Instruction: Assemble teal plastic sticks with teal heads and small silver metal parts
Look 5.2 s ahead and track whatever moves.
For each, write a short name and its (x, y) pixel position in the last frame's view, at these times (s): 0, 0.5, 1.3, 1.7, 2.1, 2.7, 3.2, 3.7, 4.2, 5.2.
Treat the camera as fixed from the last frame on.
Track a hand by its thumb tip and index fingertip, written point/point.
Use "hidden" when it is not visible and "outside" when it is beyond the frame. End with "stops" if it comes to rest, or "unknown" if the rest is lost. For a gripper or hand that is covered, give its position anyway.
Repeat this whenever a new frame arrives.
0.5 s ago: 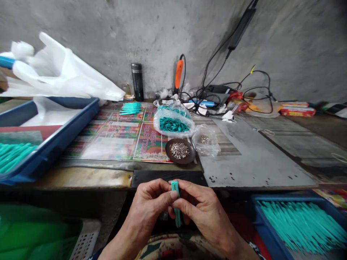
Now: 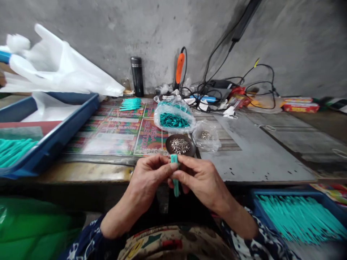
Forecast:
teal plastic stick: (174, 174) (170, 129) (166, 185) (171, 160) (157, 161) (150, 160) (158, 170) (171, 187) (171, 190) (174, 192)
teal plastic stick: (177, 174) (173, 129) (169, 187) (173, 161) (159, 163) (152, 161) (160, 171) (172, 190) (172, 192) (175, 195)
teal plastic head: hidden hidden hidden hidden hidden hidden (190, 147) (196, 174) (192, 179) (186, 184)
left hand: (180, 165)/(175, 172) (179, 117)/(169, 123) (174, 173)/(171, 177) (178, 163)/(176, 163) (165, 162)/(165, 160) (154, 160)/(157, 158) (164, 170)/(166, 170) (177, 187)/(180, 188) (176, 191)/(180, 192) (172, 193)/(177, 192)
right hand: (170, 172)/(167, 172) (161, 123)/(172, 131) (172, 168)/(170, 168) (172, 158)/(174, 158) (184, 130)/(182, 131) (180, 123)/(181, 125) (187, 150)/(185, 143) (191, 180)/(192, 173) (188, 182)/(188, 176) (181, 184)/(179, 182)

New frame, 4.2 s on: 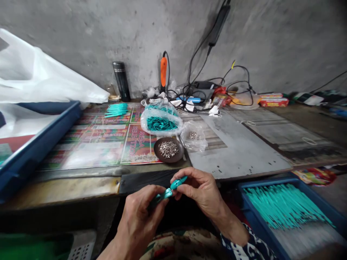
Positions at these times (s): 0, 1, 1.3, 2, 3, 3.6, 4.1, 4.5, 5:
teal plastic stick: (159, 197) (163, 199) (164, 203) (160, 215) (167, 215) (167, 216) (169, 216) (173, 216) (175, 218)
teal plastic stick: (160, 199) (164, 201) (165, 205) (161, 217) (168, 217) (168, 218) (170, 218) (174, 218) (176, 220)
teal plastic head: (179, 183) (174, 189) (174, 196) (170, 208) (171, 213) (176, 213) (180, 213) (183, 213) (186, 214)
left hand: (164, 197)/(169, 198) (161, 200)/(166, 198) (162, 204)/(166, 204) (164, 212)/(164, 212) (166, 216)/(168, 215) (169, 217)/(169, 214) (175, 219)/(172, 214) (180, 219)/(176, 215) (183, 218)/(178, 218)
right hand: (175, 187)/(175, 180) (168, 189)/(168, 187) (168, 197)/(168, 197) (168, 212)/(167, 211) (172, 205)/(171, 212) (198, 193)/(201, 204) (205, 196)/(208, 200) unknown

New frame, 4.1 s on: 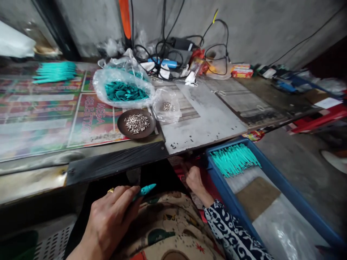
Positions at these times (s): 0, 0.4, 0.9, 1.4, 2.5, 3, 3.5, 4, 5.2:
teal plastic stick: (136, 195) (140, 195) (143, 195) (136, 199) (132, 197) (109, 180) (103, 179) (105, 183) hidden
teal plastic stick: (137, 196) (141, 196) (144, 196) (137, 201) (133, 198) (110, 182) (104, 180) (106, 185) hidden
teal plastic head: (148, 188) (152, 188) (155, 188) (151, 190) (143, 189) (124, 170) (118, 168) (121, 172) (125, 176)
left hand: (142, 197)/(141, 191) (147, 196)/(144, 191) (150, 194)/(147, 193) (143, 196)/(145, 195) (135, 194)/(138, 193) (114, 177)/(119, 174) (108, 175)/(112, 172) (109, 177)/(114, 176) (118, 184)/(125, 180)

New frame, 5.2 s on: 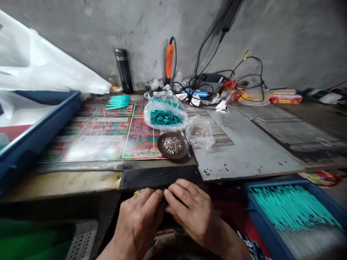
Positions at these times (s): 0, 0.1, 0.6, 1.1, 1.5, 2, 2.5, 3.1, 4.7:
teal plastic stick: hidden hidden (149, 188) (149, 189) (148, 192) (148, 195) (152, 199) hidden (113, 106)
teal plastic stick: hidden hidden (150, 190) (150, 191) (149, 194) (149, 197) (153, 201) hidden (114, 107)
teal plastic head: (167, 193) (168, 193) (159, 182) (160, 184) (160, 186) (161, 188) (163, 193) (162, 189) (123, 107)
left hand: (161, 199)/(164, 197) (163, 196)/(165, 194) (151, 187)/(153, 184) (150, 189)/(153, 186) (153, 190)/(153, 189) (152, 192)/(154, 191) (155, 197)/(157, 198) (155, 193)/(159, 192) (120, 110)/(118, 108)
right hand: (168, 205)/(163, 195) (172, 198)/(167, 189) (176, 158)/(171, 153) (176, 157)/(173, 159) (175, 157)/(173, 158) (177, 157)/(176, 161) (168, 189)/(165, 195) (168, 197)/(160, 195) unknown

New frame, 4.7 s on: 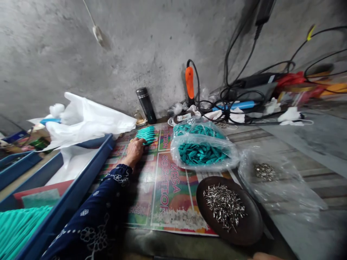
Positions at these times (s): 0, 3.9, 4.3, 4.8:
left hand: (145, 145)/(144, 143) outside unknown

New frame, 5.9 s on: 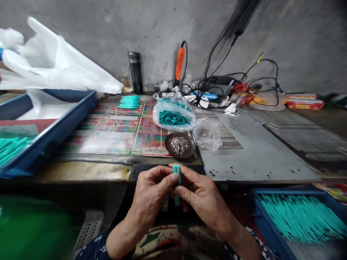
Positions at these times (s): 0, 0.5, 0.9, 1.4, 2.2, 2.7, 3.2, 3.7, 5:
teal plastic stick: (175, 184) (173, 138) (171, 134) (170, 157) (170, 152) (168, 135) (166, 174) (166, 161) (149, 163)
teal plastic stick: (178, 184) (177, 138) (174, 134) (173, 157) (174, 153) (171, 135) (168, 176) (168, 163) (150, 165)
left hand: (180, 174)/(180, 179) (183, 126)/(178, 131) (179, 123)/(175, 128) (174, 158)/(172, 159) (174, 153)/(173, 154) (175, 126)/(171, 130) (179, 169)/(177, 171) (171, 163)/(174, 162) (153, 162)/(156, 163)
right hand: (171, 186)/(166, 166) (166, 138)/(162, 124) (164, 133)/(160, 122) (166, 163)/(164, 147) (165, 158)/(163, 144) (162, 135)/(159, 125) (174, 163)/(173, 163) (169, 159)/(169, 159) (170, 122)/(168, 121)

